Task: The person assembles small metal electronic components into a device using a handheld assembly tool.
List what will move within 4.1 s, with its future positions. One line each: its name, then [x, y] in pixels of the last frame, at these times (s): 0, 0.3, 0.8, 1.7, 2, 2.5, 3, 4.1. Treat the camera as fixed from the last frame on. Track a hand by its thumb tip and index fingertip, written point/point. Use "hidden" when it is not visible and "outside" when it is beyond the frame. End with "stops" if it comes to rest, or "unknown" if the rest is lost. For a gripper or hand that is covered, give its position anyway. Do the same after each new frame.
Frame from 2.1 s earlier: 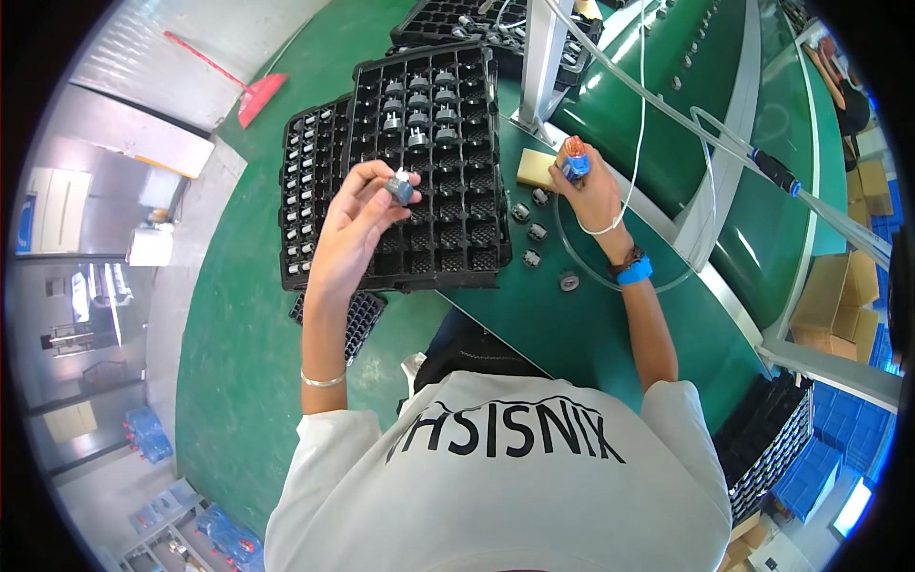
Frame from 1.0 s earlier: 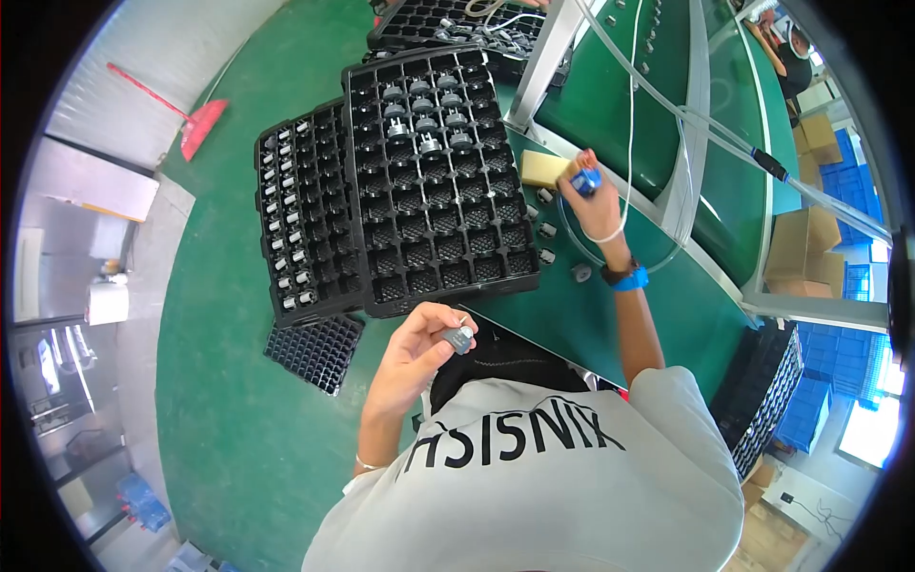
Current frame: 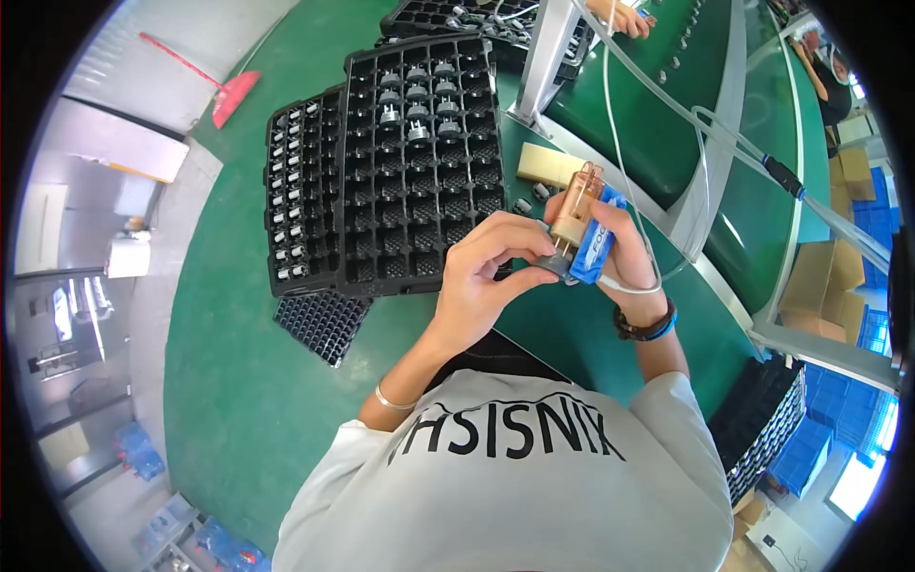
blue and orange handheld tool with white cable: [588, 226] [592, 234] [582, 157] [570, 156] [570, 155] [619, 173] [615, 197] [606, 171]
small gray plug with metal prongs: [417, 132] [417, 132] [412, 134] [488, 264] [530, 305] [497, 309] [514, 301] hidden
left hand: [550, 281]/[551, 250] [559, 283]/[559, 253] [412, 145]/[415, 129] [474, 264]/[477, 242] [520, 310]/[522, 285] [493, 314]/[495, 292] [503, 306]/[510, 282] [505, 212]/[498, 174]
right hand: [601, 197]/[551, 203] [599, 209]/[557, 206] [564, 164]/[575, 142] [555, 164]/[567, 151] [552, 164]/[564, 147] [599, 177]/[608, 165] [599, 209]/[605, 182] [611, 162]/[597, 149]

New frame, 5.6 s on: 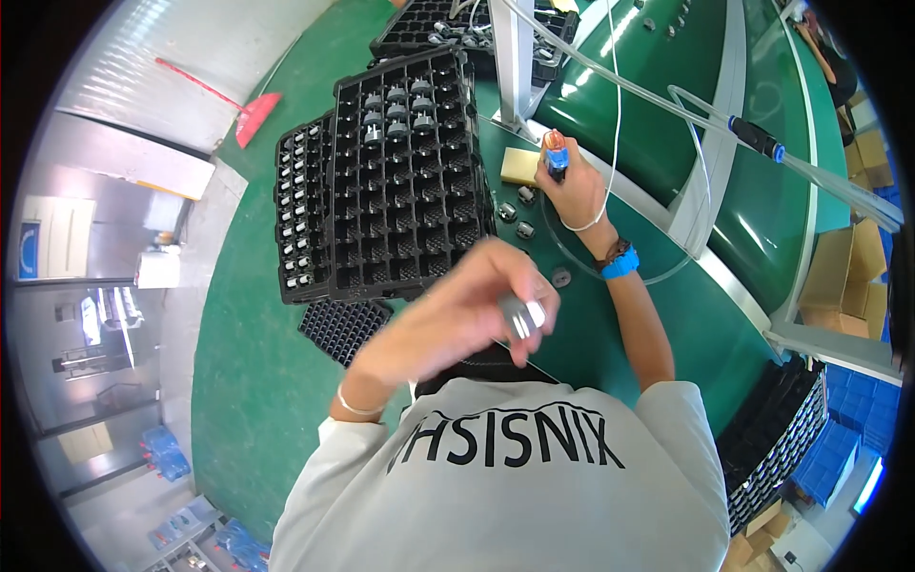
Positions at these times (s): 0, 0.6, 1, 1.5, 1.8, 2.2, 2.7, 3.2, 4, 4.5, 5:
left hand: [502, 301]/[514, 275] [536, 528]/[553, 557] [508, 517]/[533, 542] [551, 521]/[601, 494] [549, 518]/[602, 493] [554, 505]/[601, 479] [552, 513]/[598, 475] [535, 521]/[577, 472] [546, 530]/[581, 472] [532, 527]/[581, 486] [525, 522]/[584, 483]

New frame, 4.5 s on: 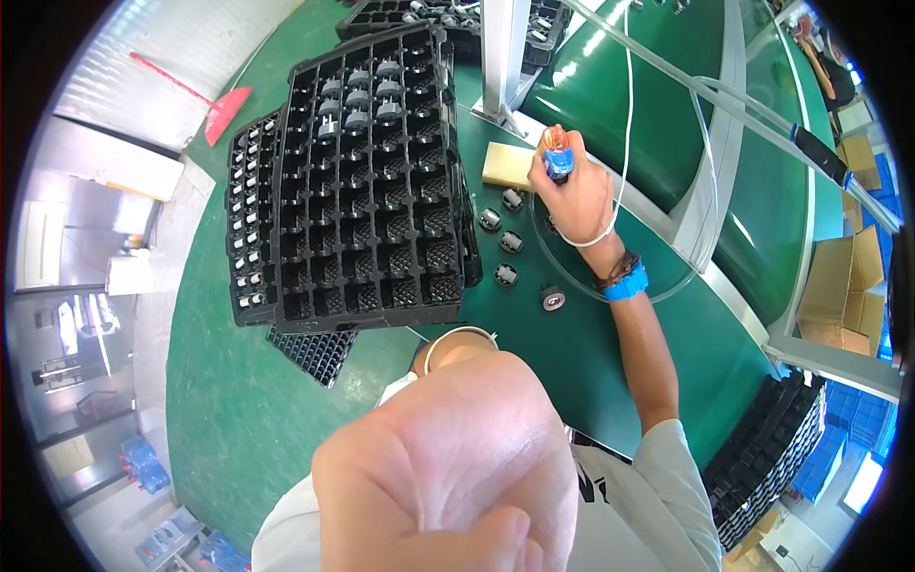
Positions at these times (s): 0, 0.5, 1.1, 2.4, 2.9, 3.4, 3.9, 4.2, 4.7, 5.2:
blue and orange handheld tool with white cable: [558, 156] [557, 155] [546, 152] [554, 153] [619, 169] [626, 206] [621, 214] [635, 218] [536, 228] [515, 226]
small gray plug with metal prongs: hidden hidden [405, 447] [497, 368] [486, 365] [511, 371] [520, 362] [450, 318] [481, 307] [457, 309]
left hand: outside outside [430, 487]/[359, 464] [507, 377]/[515, 360] [497, 383]/[500, 354] [512, 387]/[521, 358] [513, 383]/[521, 346] [451, 335]/[438, 292] [483, 329]/[469, 294] [471, 337]/[448, 282]
right hand: [536, 159]/[558, 149] [540, 155]/[558, 148] [530, 159]/[552, 152] [536, 157]/[558, 150] [605, 170]/[605, 158] [614, 215]/[622, 187] [610, 226]/[615, 196] [622, 217]/[615, 192] [528, 208]/[477, 209] [502, 198]/[462, 196]

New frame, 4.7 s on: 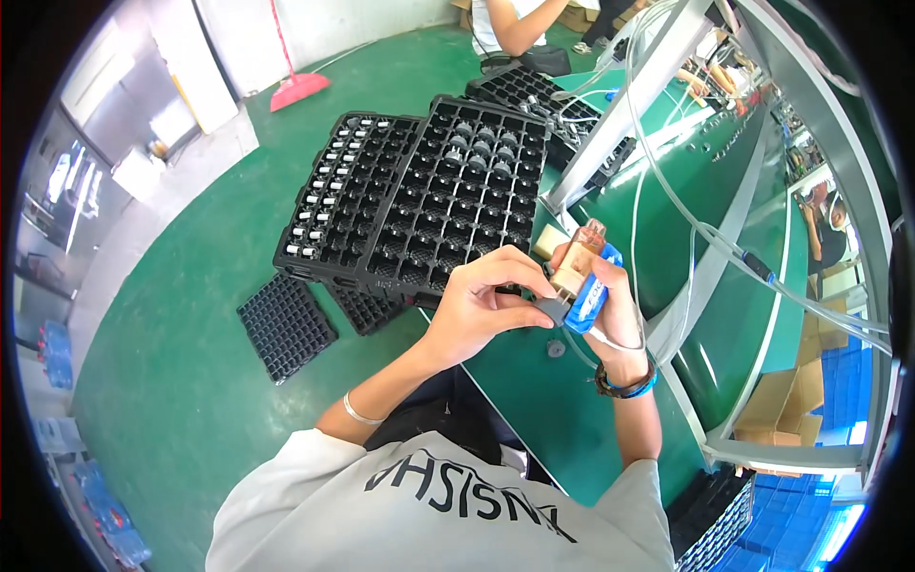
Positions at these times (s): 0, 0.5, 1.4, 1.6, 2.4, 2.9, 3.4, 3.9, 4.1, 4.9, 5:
blue and orange handheld tool with white cable: [583, 279] [572, 272] [430, 179] [454, 202] stops
stack of black trays filled with gray plugs: [712, 518] [712, 518] [712, 518] [681, 545] [680, 535] [686, 539] [685, 548] [697, 511] [680, 465] [447, 280] [425, 265]
left hand: [543, 324]/[552, 293] [533, 328]/[546, 279] [427, 216]/[430, 192] [485, 242]/[496, 198] [694, 539]/[685, 494] [684, 557]/[687, 505] [692, 550]/[695, 502] [692, 516]/[695, 455] [685, 467]/[673, 387] [357, 247]/[392, 155] [309, 225]/[352, 150]
right hand: [601, 255]/[559, 251] [581, 248]/[542, 242] [730, 436]/[714, 427] [748, 517]/[749, 517] [707, 553]/[695, 544] [700, 568]/[692, 557] outside/[692, 571] [712, 556]/[707, 531] [726, 500]/[711, 471] [646, 256]/[587, 232] [618, 226]/[559, 212]

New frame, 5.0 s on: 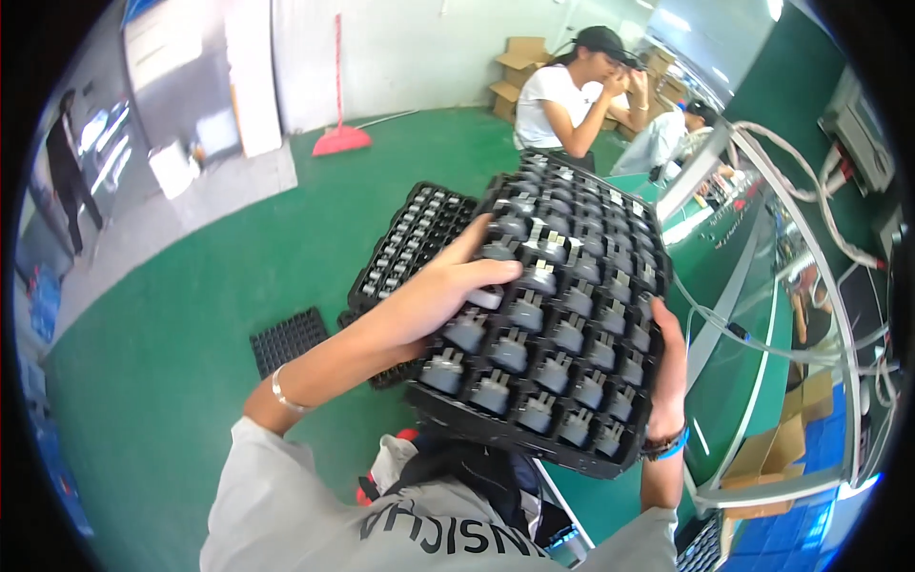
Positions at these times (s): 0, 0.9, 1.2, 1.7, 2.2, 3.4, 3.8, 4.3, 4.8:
stack of black trays filled with gray plugs: [550, 312] [639, 398] [691, 452] [733, 380] [705, 314] [685, 305] [684, 291] [678, 283] [696, 273]
left hand: [521, 268]/[508, 226] [580, 406]/[559, 350] [654, 452]/[639, 410] [731, 388]/[718, 354] [703, 310]/[683, 289] [725, 391]/[735, 348] [668, 438]/[686, 399] [589, 416]/[603, 380] [546, 339]/[540, 337]
right hand: [656, 301]/[620, 291] [676, 422]/[654, 408] [705, 490]/[690, 478] [763, 413]/[753, 407] [736, 323]/[729, 322] [708, 309]/[697, 314] [711, 295]/[700, 294] [701, 287]/[688, 286] [727, 367]/[720, 365]

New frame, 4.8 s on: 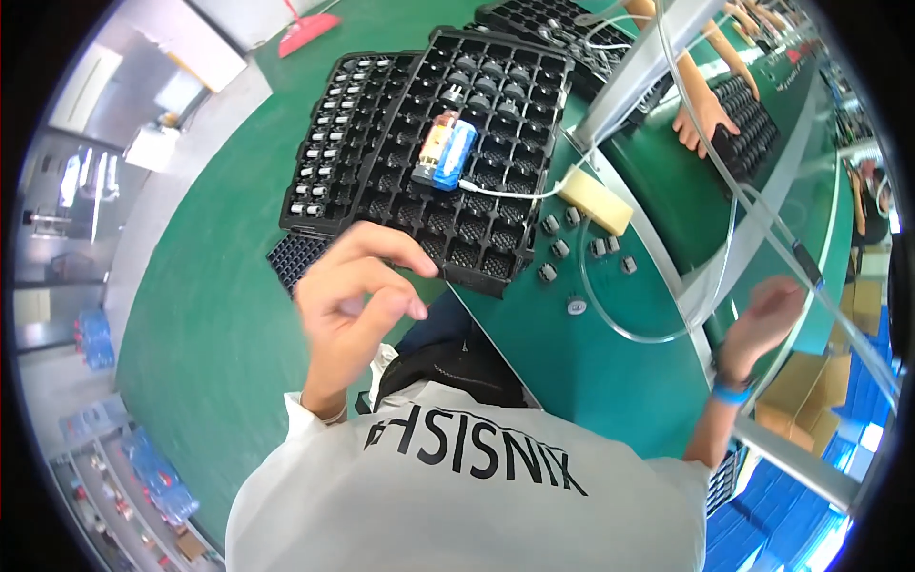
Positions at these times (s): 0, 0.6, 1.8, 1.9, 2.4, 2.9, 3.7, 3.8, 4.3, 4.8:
blue and orange handheld tool with white cable: [445, 152] [445, 152] [453, 148] [452, 152] [456, 148] [504, 156] [630, 237] [628, 234] [617, 191] [614, 194]
left hand: [413, 297]/[410, 290] [178, 421]/[80, 328] [458, 180]/[430, 113] [461, 192]/[438, 124] [462, 184]/[445, 110] [509, 237]/[504, 94] [594, 280]/[630, 205] [595, 273]/[621, 199] [532, 347]/[549, 315] [539, 351]/[558, 327]
right hand: [786, 291]/[776, 282] outside outside unknown

